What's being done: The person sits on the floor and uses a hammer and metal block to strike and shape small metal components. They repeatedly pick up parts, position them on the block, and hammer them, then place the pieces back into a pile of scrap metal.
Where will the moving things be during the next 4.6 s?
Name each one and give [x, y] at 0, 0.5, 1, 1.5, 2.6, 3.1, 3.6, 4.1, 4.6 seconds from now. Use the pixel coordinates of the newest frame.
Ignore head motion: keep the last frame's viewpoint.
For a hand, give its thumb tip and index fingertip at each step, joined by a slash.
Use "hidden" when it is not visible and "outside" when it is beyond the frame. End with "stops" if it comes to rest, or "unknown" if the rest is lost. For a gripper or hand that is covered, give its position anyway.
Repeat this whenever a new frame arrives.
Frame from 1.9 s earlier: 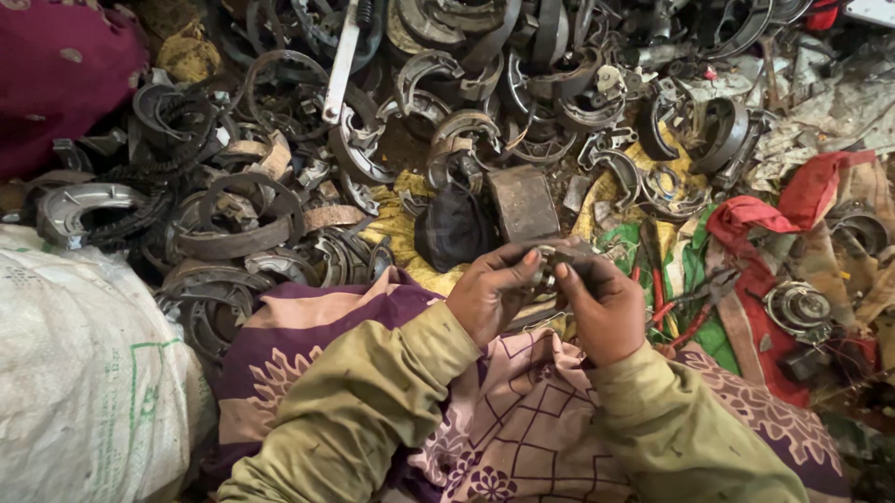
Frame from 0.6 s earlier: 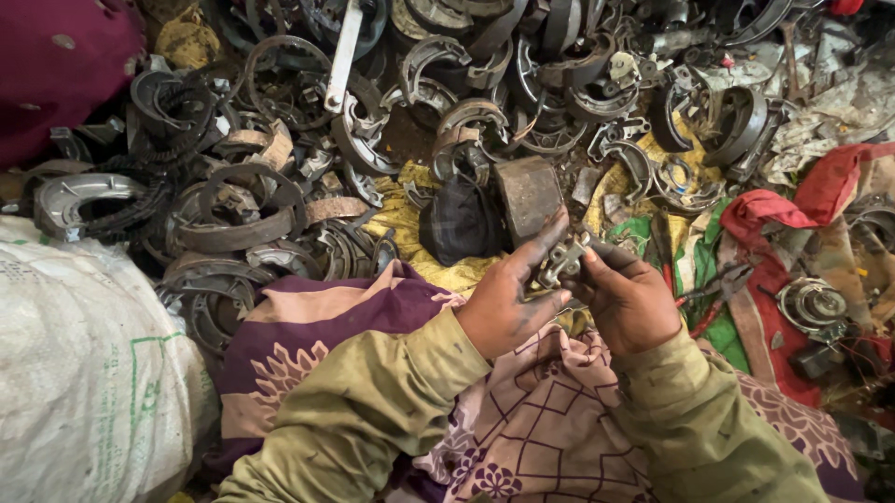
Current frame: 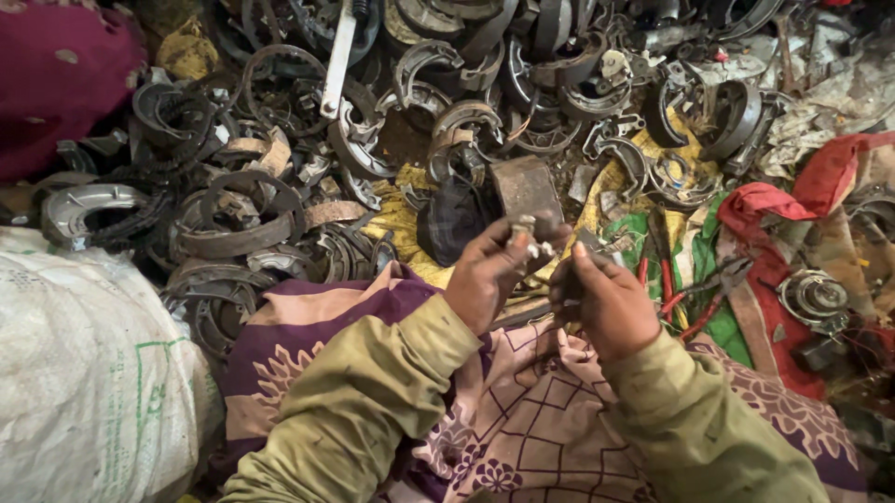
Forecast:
small metal component: [543, 245] [572, 263] [569, 266] [552, 252] [555, 255] [564, 271] [585, 306] [586, 307] [592, 318]
left hand: [521, 232]/[549, 217] [566, 287]/[578, 240] [563, 289]/[581, 240] [538, 245]/[560, 243] [560, 276]/[573, 237] [572, 305]/[547, 192] [595, 342]/[566, 227] [592, 353]/[572, 229] [589, 368]/[579, 253]
right hand: [584, 250]/[560, 274] [583, 272]/[565, 267] [572, 277]/[560, 271] [562, 261]/[568, 260] [558, 272]/[549, 262] [588, 275]/[577, 243] [602, 275]/[583, 243] [608, 268]/[584, 236] [626, 263]/[617, 229]

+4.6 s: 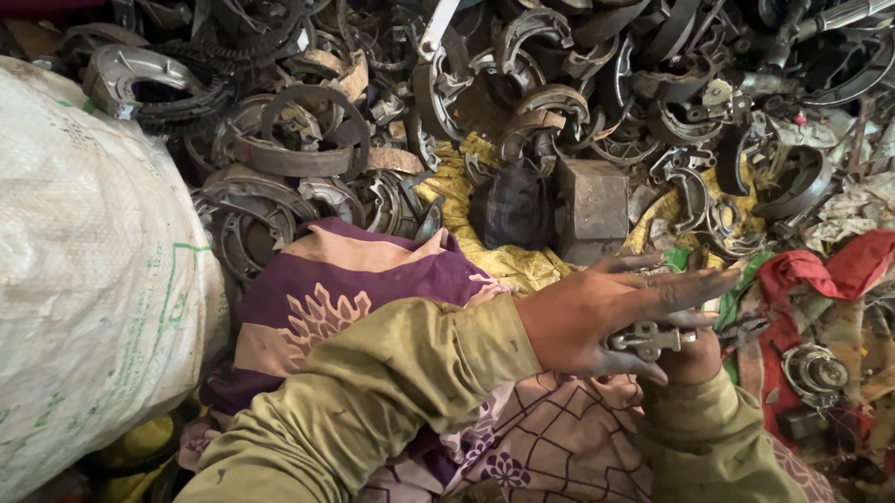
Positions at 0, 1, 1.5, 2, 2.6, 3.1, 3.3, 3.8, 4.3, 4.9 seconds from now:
small metal component: [650, 340] [637, 259] [636, 264] [623, 259] [638, 259] [632, 259] [624, 259] [618, 260] [619, 266] [632, 263]
left hand: [660, 391]/[712, 276] [629, 276]/[632, 247] [627, 282]/[624, 254] [610, 242]/[603, 258] [632, 276]/[626, 245] [629, 268]/[616, 255] [616, 262]/[602, 258] [610, 256]/[590, 258] [607, 242]/[602, 256] [628, 280]/[619, 253]
right hand: [683, 292]/[680, 257] [663, 267]/[634, 268] [641, 281]/[632, 274] [622, 282]/[631, 267] [648, 274]/[624, 276] [635, 277]/[625, 275] [628, 279]/[624, 274] [622, 280]/[610, 272] [615, 291]/[629, 276] [648, 278]/[626, 282]

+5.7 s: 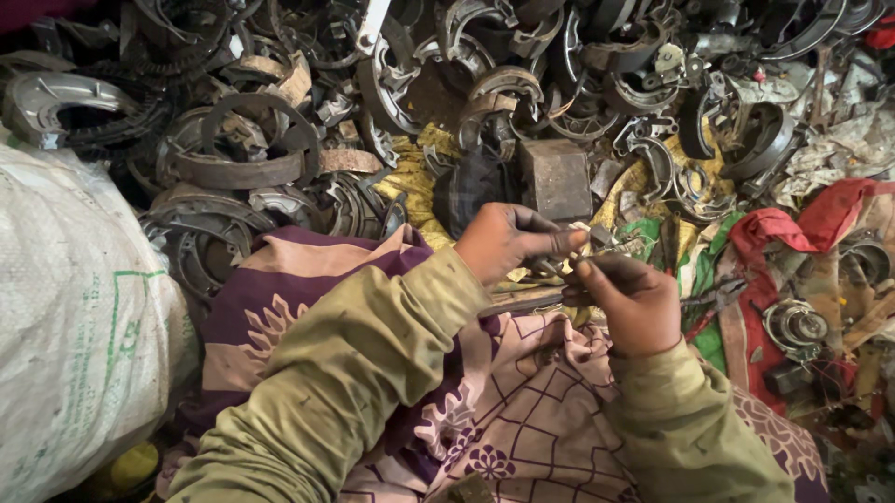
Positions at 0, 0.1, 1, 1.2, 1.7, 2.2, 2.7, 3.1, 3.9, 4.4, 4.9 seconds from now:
left hand: [575, 241]/[561, 246] [573, 234]/[561, 246] [589, 295]/[591, 245] [595, 291]/[592, 242] [582, 249]/[571, 243] [579, 242]/[567, 243] [582, 235]/[564, 226] [585, 256]/[580, 232] [567, 224]/[568, 241] [590, 263]/[577, 235] [590, 247]/[584, 234]
right hand: [585, 268]/[581, 264] [581, 269]/[579, 263] [613, 263]/[584, 258] [610, 262]/[590, 255] [602, 252]/[586, 261] [588, 265]/[582, 266] [598, 264]/[590, 250] [613, 259]/[599, 252] [586, 274]/[592, 262] [611, 258]/[590, 262] [611, 263]/[608, 255]

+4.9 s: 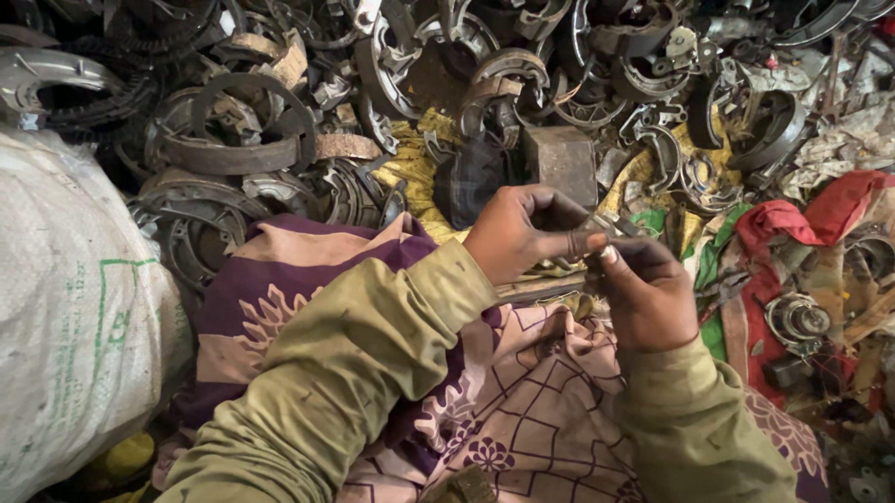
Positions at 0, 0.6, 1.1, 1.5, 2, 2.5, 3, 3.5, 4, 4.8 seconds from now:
left hand: [597, 239]/[590, 226] [590, 230]/[578, 227] [585, 225]/[573, 223] [587, 224]/[572, 223] [584, 226]/[571, 220] [584, 225]/[569, 222] [581, 219]/[572, 219] [575, 216]/[576, 214] [591, 238]/[574, 221] [577, 229]/[565, 234]
right hand: [615, 256]/[613, 248] [611, 250]/[599, 247] [621, 248]/[604, 249] [605, 266]/[613, 251] [609, 265]/[619, 247] [610, 248]/[589, 238] [621, 246]/[596, 231] [616, 240]/[595, 241] [604, 250]/[592, 242] [584, 251]/[592, 239]

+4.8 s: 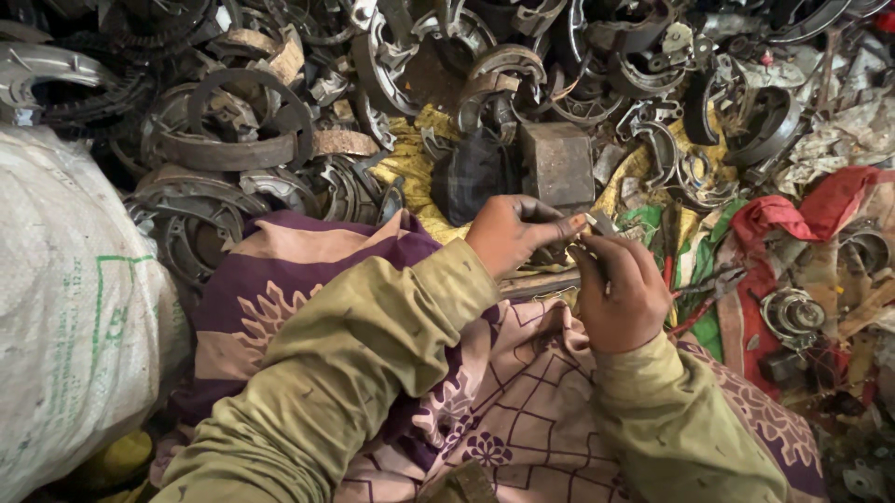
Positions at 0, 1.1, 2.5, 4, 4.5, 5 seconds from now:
left hand: [577, 226]/[564, 231] [583, 227]/[574, 229] [602, 241]/[588, 208] [592, 241]/[595, 199] [595, 252]/[604, 209] [588, 235]/[586, 217]
right hand: [583, 247]/[592, 235] [587, 250]/[604, 237] [621, 246]/[614, 238] [634, 235]/[591, 247] [629, 245]/[604, 245] [602, 244]/[613, 234]

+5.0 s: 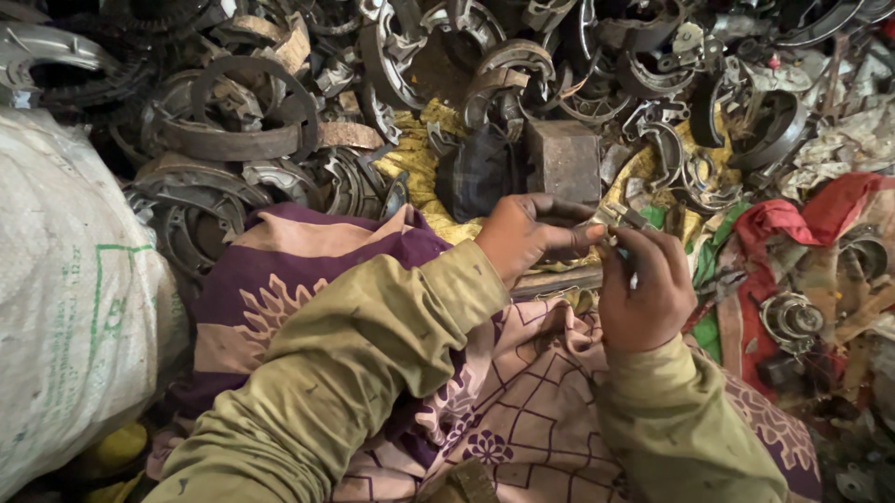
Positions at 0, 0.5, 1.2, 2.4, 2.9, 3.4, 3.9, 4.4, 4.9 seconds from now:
left hand: [595, 234]/[593, 215] [599, 244]/[606, 199] [583, 230]/[581, 215] [588, 234]/[593, 195] [580, 225]/[584, 198] [592, 242]/[597, 201] [581, 225]/[587, 185] [584, 231]/[586, 197] [591, 233]/[593, 194]
right hand: [611, 243]/[621, 233] [643, 233]/[600, 241] [607, 244]/[614, 231] [624, 229]/[587, 242] [602, 243]/[617, 226] [615, 232]/[597, 239] [631, 229]/[607, 232] [598, 240]/[620, 228] [618, 237]/[607, 234]

